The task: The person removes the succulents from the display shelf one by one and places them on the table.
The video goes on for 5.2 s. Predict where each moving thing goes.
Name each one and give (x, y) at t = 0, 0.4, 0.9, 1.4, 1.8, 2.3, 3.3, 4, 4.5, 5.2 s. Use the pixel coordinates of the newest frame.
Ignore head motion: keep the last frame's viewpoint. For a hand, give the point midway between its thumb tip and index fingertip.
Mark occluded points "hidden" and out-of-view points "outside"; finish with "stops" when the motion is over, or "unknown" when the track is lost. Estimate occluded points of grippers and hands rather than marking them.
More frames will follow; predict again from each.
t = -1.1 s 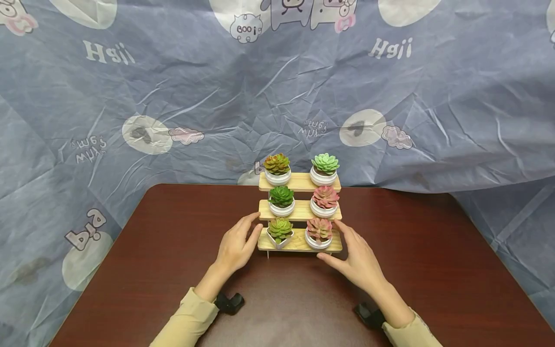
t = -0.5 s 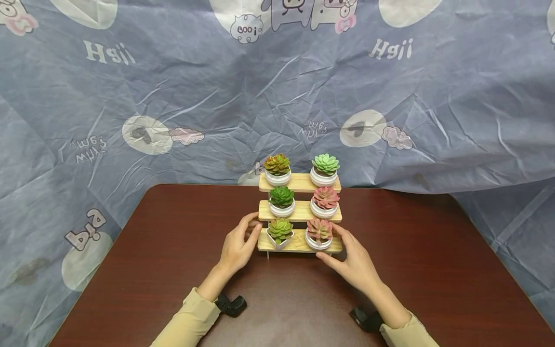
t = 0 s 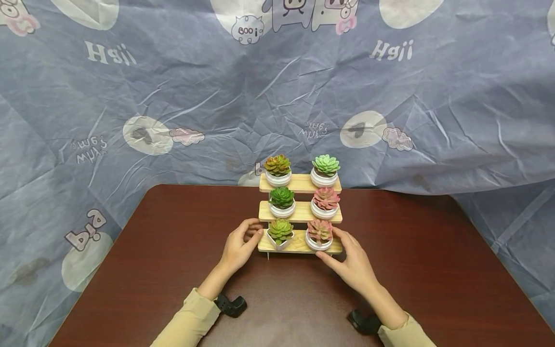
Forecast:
dusty pink succulent in round white pot: (319, 235) (319, 235) (319, 234) (319, 234) (321, 235) (319, 238) (300, 259) (290, 273) (285, 279) (280, 278)
right hand: (330, 242) (329, 242) (329, 241) (329, 240) (329, 239) (327, 245) (308, 264) (298, 278) (293, 283) (286, 283)

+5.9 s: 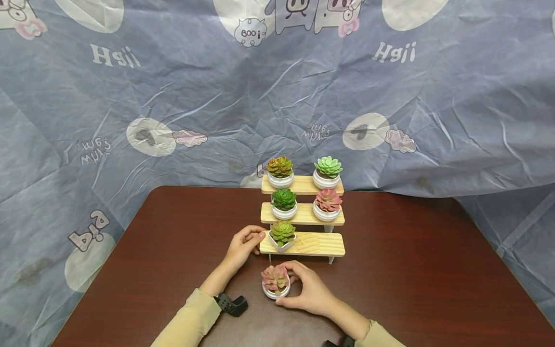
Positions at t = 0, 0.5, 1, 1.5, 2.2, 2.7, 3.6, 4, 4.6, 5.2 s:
yellow-green succulent in square white pot: (283, 235) (283, 235) (283, 235) (283, 235) (283, 235) (283, 235) (282, 235) (288, 236) (295, 240) (303, 250)
right hand: (282, 285) (282, 285) (287, 269) (297, 255) (302, 241) (294, 238) (290, 237) (293, 239) (302, 244) (309, 252)

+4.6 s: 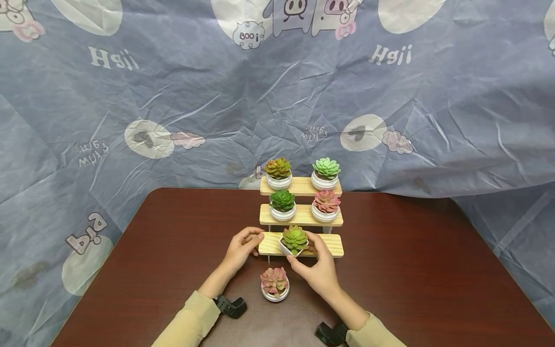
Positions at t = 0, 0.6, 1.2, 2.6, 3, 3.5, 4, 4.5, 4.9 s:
yellow-green succulent in square white pot: (294, 241) (301, 251) (308, 261) (310, 277) stops
right hand: (301, 245) (308, 253) (316, 263) (317, 280) (316, 282) (314, 282) (314, 278) (316, 267) (325, 252)

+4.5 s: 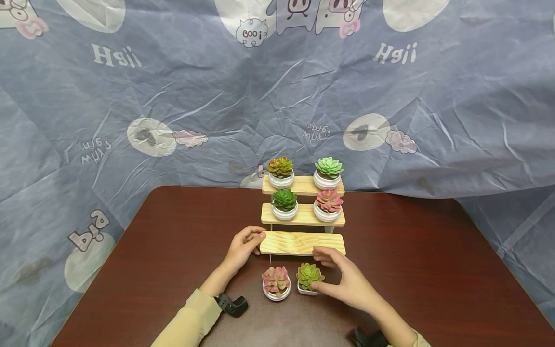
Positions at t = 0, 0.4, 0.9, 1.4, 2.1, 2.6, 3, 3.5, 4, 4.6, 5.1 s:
bright pink succulent in round white pot: (329, 204) (329, 204) (329, 204) (329, 204) (329, 204) (329, 204) (328, 204) (326, 204) (327, 206) (329, 213) (329, 219)
right hand: (318, 267) (327, 252) (336, 233) (340, 220) (350, 210) (344, 206) (340, 207) (336, 209) (335, 211) (335, 218) (336, 224)

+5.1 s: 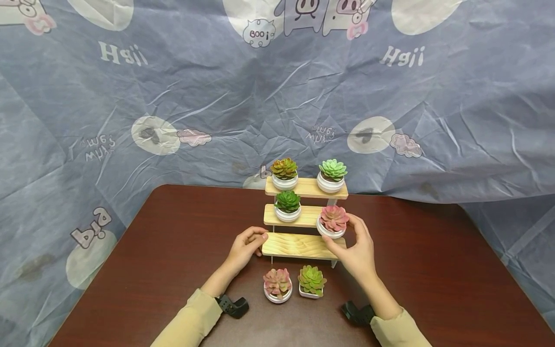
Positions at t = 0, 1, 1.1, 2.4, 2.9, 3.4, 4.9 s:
bright pink succulent in round white pot: (332, 222) (335, 244) (337, 245) (344, 268) (345, 276) (345, 280) (340, 283)
right hand: (339, 227) (342, 249) (343, 250) (351, 273) (351, 281) (350, 284) (344, 288)

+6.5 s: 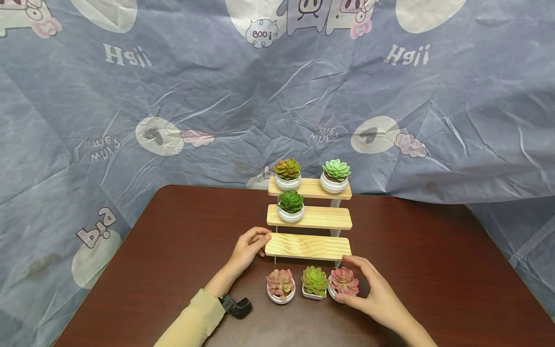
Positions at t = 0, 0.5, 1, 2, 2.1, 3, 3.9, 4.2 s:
right hand: (345, 278) (351, 266) (351, 251) (335, 228) (333, 226) (320, 215) (304, 210) (300, 209)

